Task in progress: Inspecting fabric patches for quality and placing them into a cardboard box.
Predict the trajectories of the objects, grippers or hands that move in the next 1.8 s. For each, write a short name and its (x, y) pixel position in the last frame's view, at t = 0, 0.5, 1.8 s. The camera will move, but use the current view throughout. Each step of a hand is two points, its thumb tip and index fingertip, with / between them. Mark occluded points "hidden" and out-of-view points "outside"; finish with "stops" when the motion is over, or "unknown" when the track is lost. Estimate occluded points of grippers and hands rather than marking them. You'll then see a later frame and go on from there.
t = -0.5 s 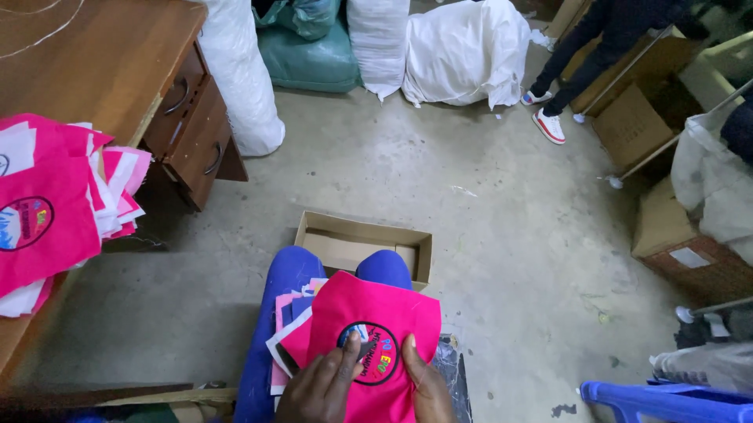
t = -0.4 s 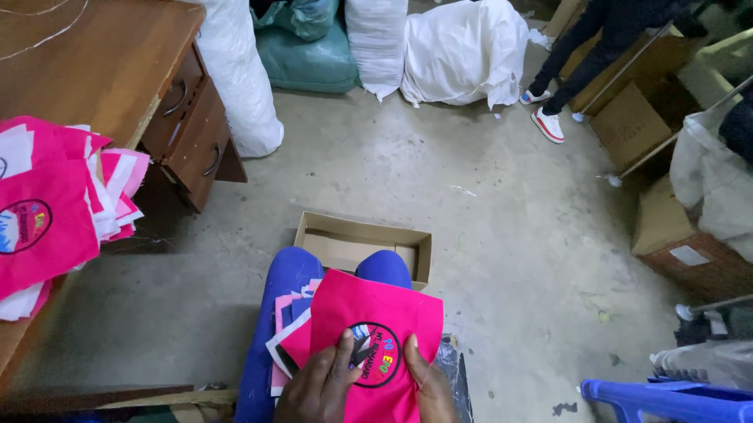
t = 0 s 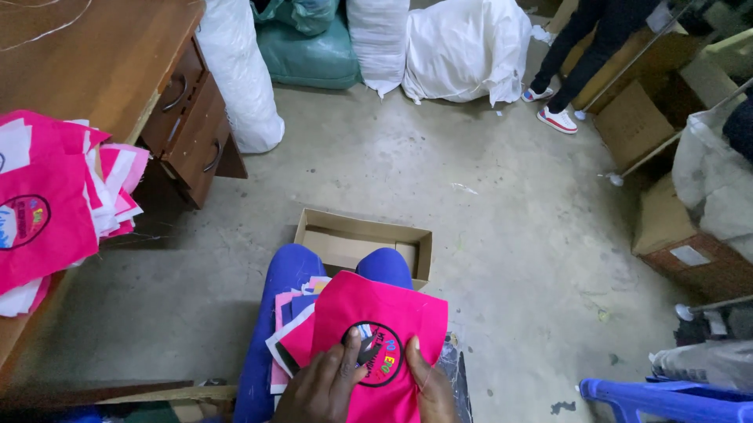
small black thread snips: (364, 355) (358, 354) (347, 351)
left hand: (361, 371)/(354, 334) (355, 370)/(350, 334) (347, 364)/(339, 333)
right hand: (413, 340)/(393, 347) (419, 341)/(389, 344) (409, 341)/(377, 330)

